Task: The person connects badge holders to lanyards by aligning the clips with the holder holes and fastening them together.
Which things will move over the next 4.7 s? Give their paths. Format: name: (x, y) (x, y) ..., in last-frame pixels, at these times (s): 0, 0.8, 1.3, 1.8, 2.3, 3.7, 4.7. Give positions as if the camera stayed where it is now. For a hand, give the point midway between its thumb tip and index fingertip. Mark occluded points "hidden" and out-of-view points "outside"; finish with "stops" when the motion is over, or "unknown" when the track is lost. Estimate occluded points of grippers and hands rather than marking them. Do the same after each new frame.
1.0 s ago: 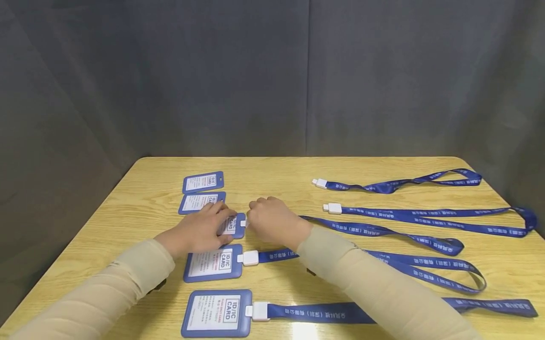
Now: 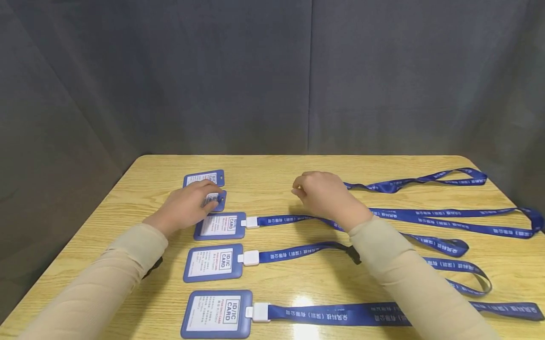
blue ID badge holder: (203, 201) (203, 201) (203, 201) (203, 201) (206, 200) (222, 199) (223, 199)
blue lanyard with white clip: (436, 218) (436, 218) (436, 218) (436, 217) (433, 218) (428, 218) (418, 216)
left hand: (224, 197) (218, 196) (216, 197) (217, 197) (220, 197) (235, 197) (237, 197)
right hand: (294, 191) (324, 193) (329, 199) (328, 204) (326, 204) (320, 202) (313, 202)

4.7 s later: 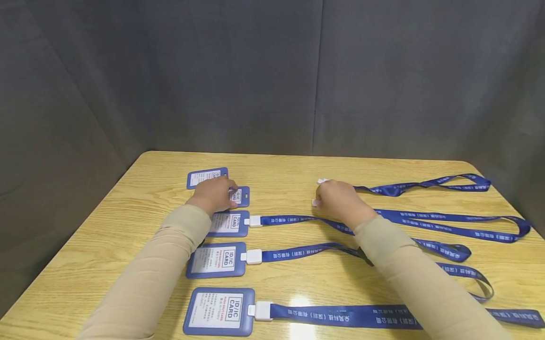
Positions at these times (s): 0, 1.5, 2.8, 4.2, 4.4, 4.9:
blue lanyard with white clip: (422, 219) (389, 212) (359, 209) (351, 205) stops
right hand: (316, 203) (289, 193) (263, 193) (258, 194) stops

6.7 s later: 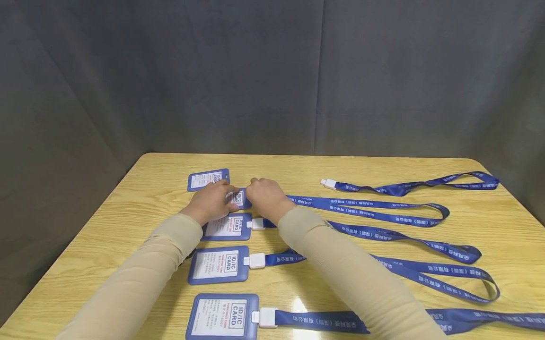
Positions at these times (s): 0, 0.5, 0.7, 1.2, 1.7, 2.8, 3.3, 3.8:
blue ID badge holder: (209, 178) (209, 178) (209, 178) (209, 179) (213, 180) (234, 179) stops
left hand: (241, 197) (241, 197) (238, 193) (219, 178) (219, 178) (240, 178) stops
right hand: (254, 197) (258, 199) (264, 199) (282, 193) (284, 196) (298, 193) (317, 181) (328, 183)

